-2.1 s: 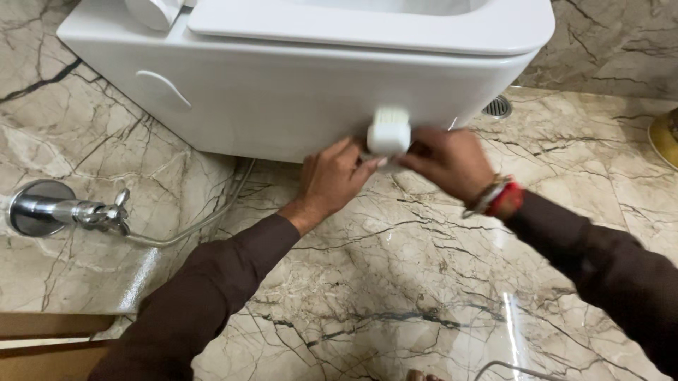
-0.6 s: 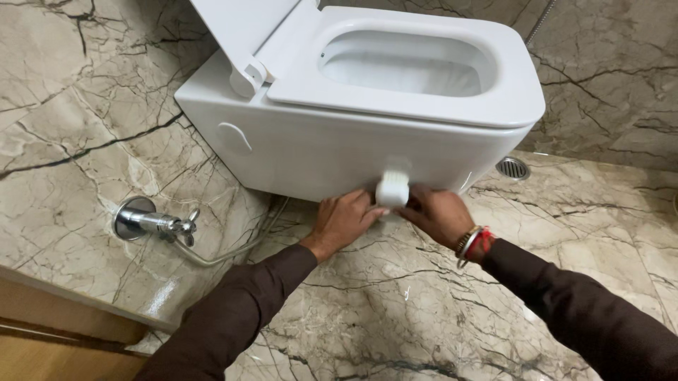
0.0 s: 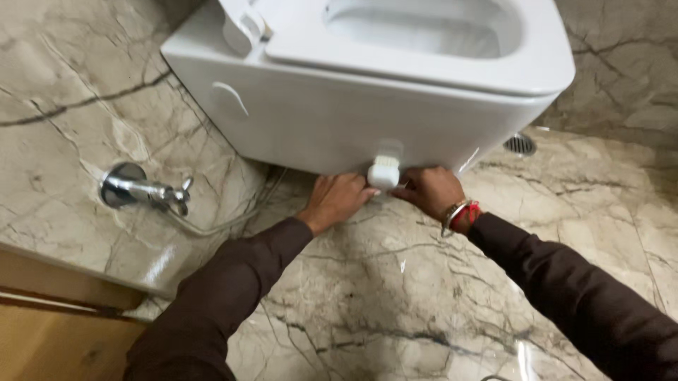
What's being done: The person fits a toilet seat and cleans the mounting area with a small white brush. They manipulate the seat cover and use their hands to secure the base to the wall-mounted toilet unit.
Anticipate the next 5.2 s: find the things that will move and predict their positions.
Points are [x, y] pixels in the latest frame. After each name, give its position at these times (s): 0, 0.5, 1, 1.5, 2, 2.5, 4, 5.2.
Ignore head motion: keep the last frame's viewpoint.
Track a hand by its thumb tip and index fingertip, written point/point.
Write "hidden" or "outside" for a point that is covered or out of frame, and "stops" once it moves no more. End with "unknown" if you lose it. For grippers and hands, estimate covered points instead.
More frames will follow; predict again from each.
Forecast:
small white scrub brush: [383, 175] [387, 186] [396, 193] [419, 205] [438, 204] [462, 202] [441, 172] [409, 150]
left hand: [380, 191]/[360, 190] [385, 203]/[362, 206] [391, 212]/[372, 204] [411, 217]/[397, 210] [432, 217]/[416, 211] [458, 217]/[440, 205] [432, 193]/[413, 176] [399, 176]/[371, 173]
right hand: [392, 192]/[402, 182] [397, 203]/[407, 192] [404, 211]/[419, 205] [420, 221]/[430, 214] [435, 218]/[444, 211] [460, 216]/[467, 205] [439, 193]/[448, 175] [414, 177]/[418, 166]

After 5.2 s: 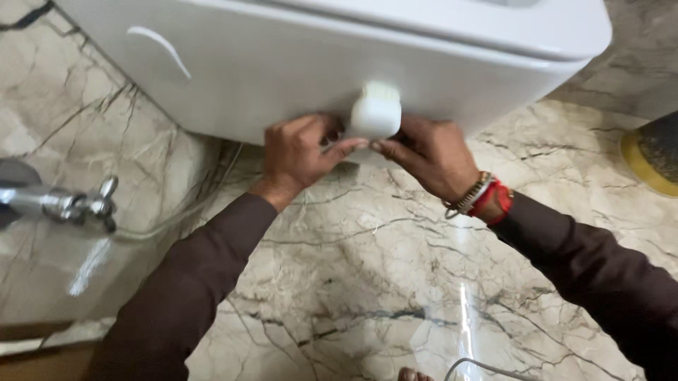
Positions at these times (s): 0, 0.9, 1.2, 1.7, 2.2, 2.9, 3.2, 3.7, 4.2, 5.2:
small white scrub brush: [376, 113] [348, 85] [327, 149] [328, 156] [317, 154] [303, 138] [292, 143] [284, 99] [273, 68] [201, 44]
left hand: [367, 144]/[333, 140] [329, 124]/[302, 116] [322, 166]/[300, 167] [324, 173]/[301, 171] [312, 173]/[285, 163] [292, 161]/[265, 155] [287, 164]/[260, 156] [279, 128]/[255, 132] [263, 110]/[256, 107] [190, 83]/[193, 73]
right hand: [382, 144]/[386, 132] [349, 121]/[355, 102] [330, 169]/[338, 155] [329, 171]/[339, 159] [321, 172]/[327, 156] [306, 162]/[312, 150] [298, 165]/[310, 155] [290, 132]/[299, 123] [285, 107]/[296, 96] [214, 77]/[238, 73]

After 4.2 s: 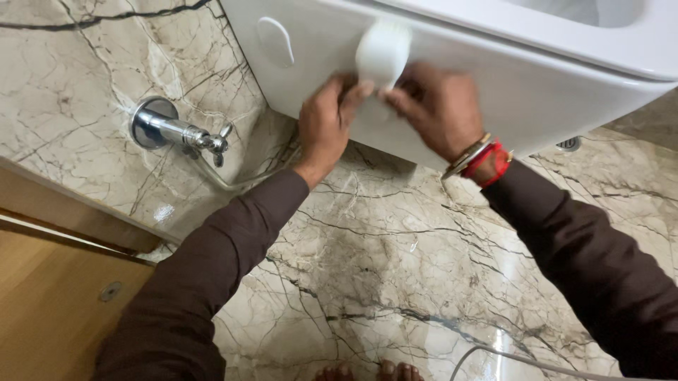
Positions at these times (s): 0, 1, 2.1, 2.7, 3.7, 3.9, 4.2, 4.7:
small white scrub brush: [382, 55] [329, 25] [305, 61] [304, 95] [258, 32] [268, 54] [248, 21] [241, 28]
left hand: [366, 91]/[354, 90] [313, 57]/[310, 51] [299, 97]/[293, 95] [299, 121]/[305, 133] [242, 57]/[256, 53] [261, 74]/[273, 78] [233, 42]/[252, 44] [221, 43]/[249, 50]
right hand: [386, 92]/[396, 84] [336, 54]/[354, 54] [312, 89]/[334, 83] [315, 123]/[335, 116] [265, 55]/[288, 51] [274, 79]/[298, 80] [251, 39]/[274, 25] [261, 46]/[269, 33]

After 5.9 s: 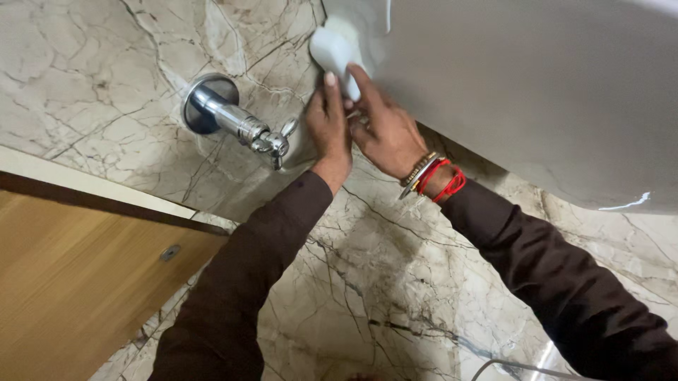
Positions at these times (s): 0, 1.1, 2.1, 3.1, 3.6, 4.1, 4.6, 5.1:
small white scrub brush: [338, 53] [344, 24] [417, 15] outside outside outside outside outside
left hand: [330, 80]/[346, 82] [332, 60]/[345, 55] [398, 58]/[407, 49] outside outside outside outside outside
right hand: [361, 131]/[359, 68] [582, 234]/[568, 240] [610, 265]/[610, 248] outside outside outside outside outside

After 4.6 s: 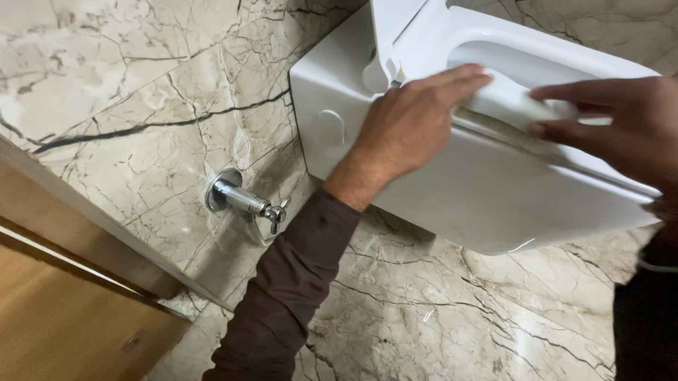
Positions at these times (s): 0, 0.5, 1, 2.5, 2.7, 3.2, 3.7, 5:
small white scrub brush: [511, 103] [489, 92] [533, 99] [515, 100] [480, 97] [530, 109] outside [561, 122]
left hand: [424, 102]/[470, 78] [423, 91]/[458, 74] [456, 103]/[499, 80] [458, 81]/[478, 72] [432, 81]/[454, 76] [468, 97]/[491, 95] [603, 137]/[632, 138] [526, 81]/[523, 86]
right hand: [530, 133]/[533, 100] [519, 127]/[514, 96] [561, 125]/[555, 88] [542, 131]/[550, 95] [522, 126]/[529, 92] [571, 141]/[575, 106] outside [588, 142]/[592, 115]

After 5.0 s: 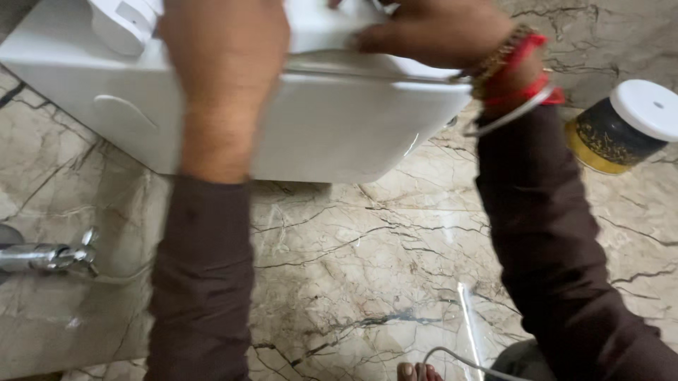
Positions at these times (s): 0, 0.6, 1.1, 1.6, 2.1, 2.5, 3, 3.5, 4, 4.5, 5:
small white scrub brush: [323, 29] [413, 26] [488, 36] [439, 34] [358, 3] [397, 12] [278, 8] [417, 20] outside [377, 19] [365, 11]
left hand: outside outside/[373, 0] [436, 23]/[442, 18] [327, 6]/[344, 12] [296, 5]/outside [348, 29]/outside outside [335, 93]/[302, 18] [330, 89]/[304, 25] [324, 60]/outside outside
right hand: [358, 44]/[351, 10] [450, 50]/[439, 17] [508, 58]/[500, 22] [476, 57]/[465, 19] [387, 36]/outside [425, 45]/outside [309, 33]/outside [442, 46]/outside [446, 27]/outside [403, 56]/[403, 2] [380, 45]/outside

